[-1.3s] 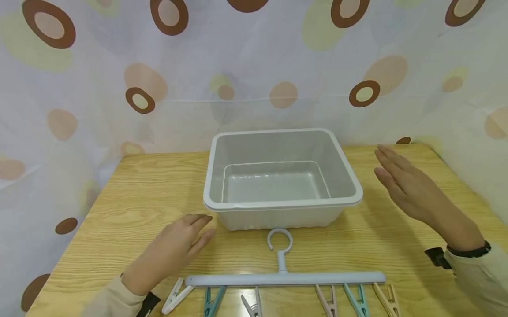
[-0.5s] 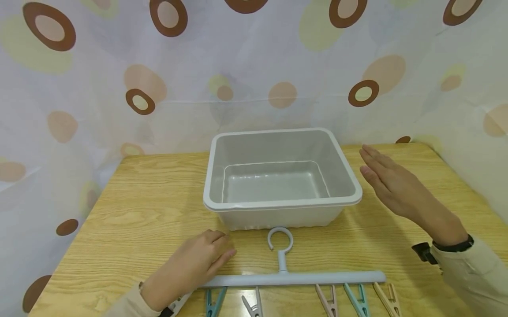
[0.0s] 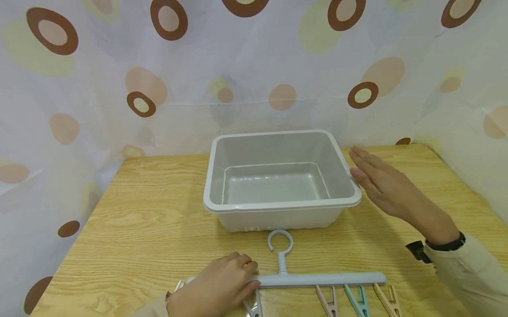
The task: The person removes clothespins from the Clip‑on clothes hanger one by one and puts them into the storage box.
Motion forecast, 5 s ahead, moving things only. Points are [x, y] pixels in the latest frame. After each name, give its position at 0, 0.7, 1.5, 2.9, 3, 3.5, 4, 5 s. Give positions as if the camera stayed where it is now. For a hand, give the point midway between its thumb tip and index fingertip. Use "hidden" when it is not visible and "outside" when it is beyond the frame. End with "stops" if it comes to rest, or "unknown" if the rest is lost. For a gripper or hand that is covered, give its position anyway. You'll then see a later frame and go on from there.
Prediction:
pale blue clip hanger: [283, 279] [284, 279] [282, 283] [273, 275] [273, 276] [263, 261] [254, 239] [253, 206]
pale yellow clothespin: [389, 303] [389, 303] [390, 302] [366, 298] [365, 299] [371, 275] [365, 252] [362, 221]
light teal clothespin: [358, 302] [358, 303] [359, 303] [335, 296] [335, 297] [335, 278] [330, 255] [329, 222]
pale pink clothespin: [328, 302] [328, 303] [329, 303] [305, 296] [305, 298] [301, 277] [294, 257] [293, 223]
left hand: [261, 274] [269, 282] [269, 286] [263, 266] [263, 267] [252, 254] [240, 235] [241, 203]
right hand: [354, 162] [344, 165] stops

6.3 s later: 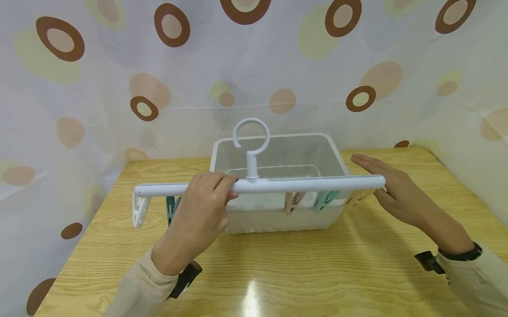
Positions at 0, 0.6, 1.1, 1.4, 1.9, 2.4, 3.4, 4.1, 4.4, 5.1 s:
pale blue clip hanger: [253, 185] [251, 179] [253, 178] [256, 177] [255, 173] [254, 175] [257, 179] [253, 179] [253, 179] [255, 184]
pale yellow clothespin: [358, 196] [355, 193] [357, 191] [360, 190] [379, 189] [386, 188] [369, 182] [350, 163] [344, 163] [329, 162]
left hand: [242, 184] [241, 180] [245, 179] [247, 178] [247, 174] [244, 176] [246, 178] stops
right hand: [364, 171] [367, 172] [358, 185] [361, 185] [375, 184] [374, 185] [373, 183] [352, 167] [345, 164] [329, 169]

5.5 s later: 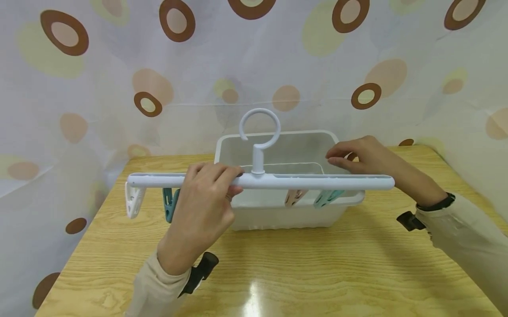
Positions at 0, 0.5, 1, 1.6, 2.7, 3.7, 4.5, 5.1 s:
light teal clothespin: [327, 198] [330, 193] [331, 193] [331, 193] [334, 197] [349, 209] [360, 199] [368, 195]
right hand: [330, 162] [348, 157] [368, 159] [382, 175] [344, 202] [342, 203] [352, 203] [364, 193]

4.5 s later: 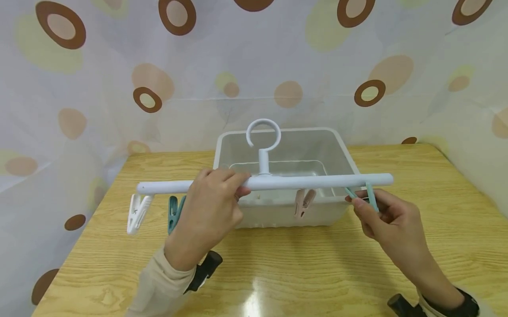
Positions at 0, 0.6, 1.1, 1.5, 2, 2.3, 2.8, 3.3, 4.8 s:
light teal clothespin: [364, 198] [372, 195] [364, 214] [384, 190] [392, 163] [386, 159] [370, 146] [350, 139] hidden
pale pink clothespin: [304, 203] [304, 190] [307, 205] [304, 204] [302, 205] [302, 205] [301, 207] stops
right hand: [356, 203] [369, 193] [359, 211] [375, 192] [382, 167] [374, 162] [363, 157] [347, 149] [319, 141]

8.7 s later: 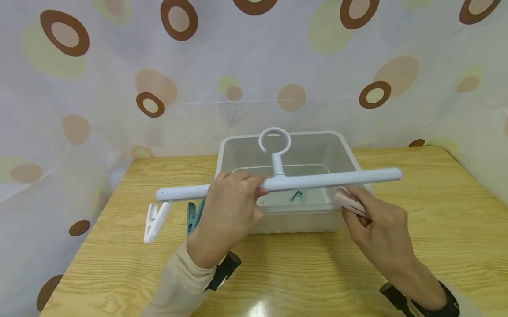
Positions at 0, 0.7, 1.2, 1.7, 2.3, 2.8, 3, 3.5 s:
pale pink clothespin: [350, 202] [351, 202] [347, 203] [363, 183] [350, 158] [352, 147] [349, 140] [339, 134]
right hand: [342, 198] [339, 202] [336, 204] [351, 184] [345, 168] [346, 159] [345, 152] [338, 145]

